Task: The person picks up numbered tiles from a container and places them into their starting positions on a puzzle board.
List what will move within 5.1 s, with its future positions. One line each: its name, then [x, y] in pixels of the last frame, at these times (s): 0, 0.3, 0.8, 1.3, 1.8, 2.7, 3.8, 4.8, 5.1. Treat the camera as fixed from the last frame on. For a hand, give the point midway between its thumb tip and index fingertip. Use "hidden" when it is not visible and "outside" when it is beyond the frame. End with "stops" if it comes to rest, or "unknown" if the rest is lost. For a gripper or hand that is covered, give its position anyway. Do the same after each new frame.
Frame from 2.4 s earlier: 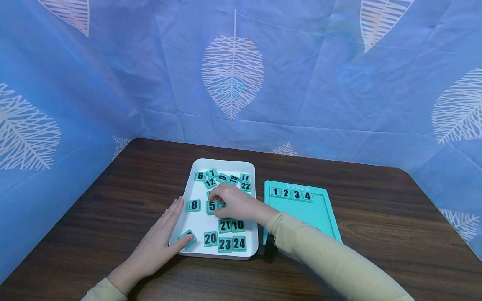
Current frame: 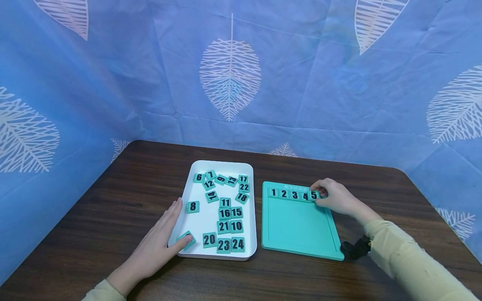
right hand: [319, 195] [322, 196] [323, 198] [322, 198] [321, 198] [258, 175] [203, 174] [201, 178] [200, 183]

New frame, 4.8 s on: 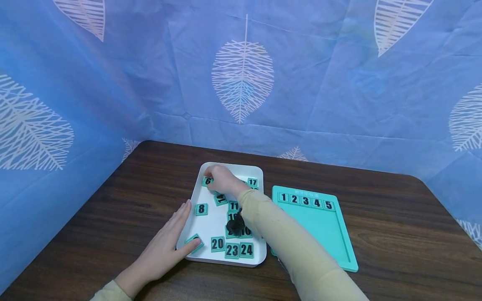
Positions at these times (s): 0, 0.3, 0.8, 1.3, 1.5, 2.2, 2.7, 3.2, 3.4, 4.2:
teal number 6 tile: [208, 181] [207, 186] [209, 179] [241, 184] [259, 188] [287, 204] stops
right hand: [210, 180] [209, 185] [212, 180] [243, 185] [261, 189] [290, 205] [290, 206] [289, 207] [288, 207] [288, 203]

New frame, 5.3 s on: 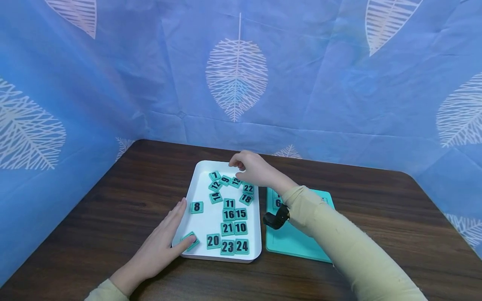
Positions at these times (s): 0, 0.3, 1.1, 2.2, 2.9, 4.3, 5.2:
teal number 7 tile: [215, 176] [215, 176] [214, 176] [215, 174] [249, 177] [292, 204] [290, 205]
right hand: [238, 172] [225, 172] [219, 172] [218, 174] [251, 176] [295, 203] [294, 204]

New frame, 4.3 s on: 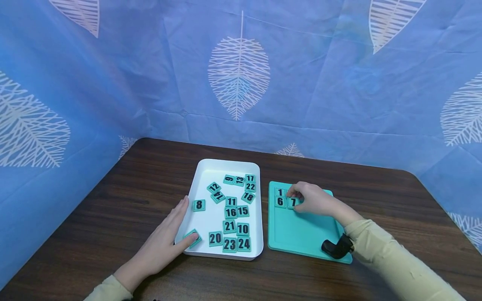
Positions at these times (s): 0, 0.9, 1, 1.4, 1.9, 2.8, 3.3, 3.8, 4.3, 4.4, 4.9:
teal number 8 tile: [199, 205] [199, 205] [199, 205] [199, 205] [199, 205] [199, 205] [199, 205] [198, 205] [199, 205] [199, 204] [218, 195]
right hand: [297, 201] [296, 203] [295, 203] [290, 198] [260, 187] [210, 194] [203, 200] [203, 204] [203, 205] [204, 204] [223, 197]

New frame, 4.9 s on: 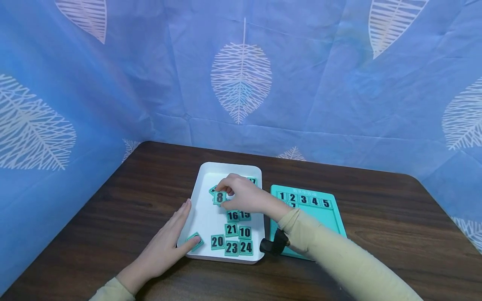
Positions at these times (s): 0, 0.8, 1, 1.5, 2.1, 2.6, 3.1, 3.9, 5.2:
teal number 8 tile: [220, 198] [277, 202] [287, 204] [304, 207] [307, 209] [306, 209] hidden hidden hidden
right hand: [225, 200] [282, 202] [292, 204] [309, 207] [312, 210] [310, 209] [304, 203] [275, 195] [241, 179]

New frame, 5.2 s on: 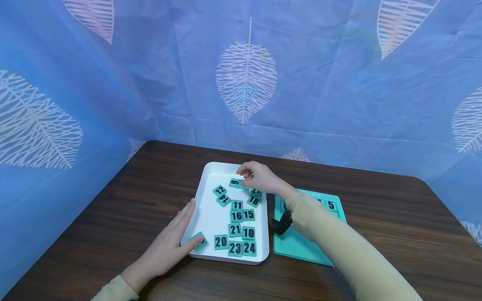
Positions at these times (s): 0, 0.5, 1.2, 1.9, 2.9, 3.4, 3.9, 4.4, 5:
teal number 9 tile: [235, 182] [235, 182] [232, 188] [238, 185] [308, 204] [321, 212] stops
right hand: [245, 179] [239, 180] [238, 187] [247, 185] [316, 207] [328, 213] stops

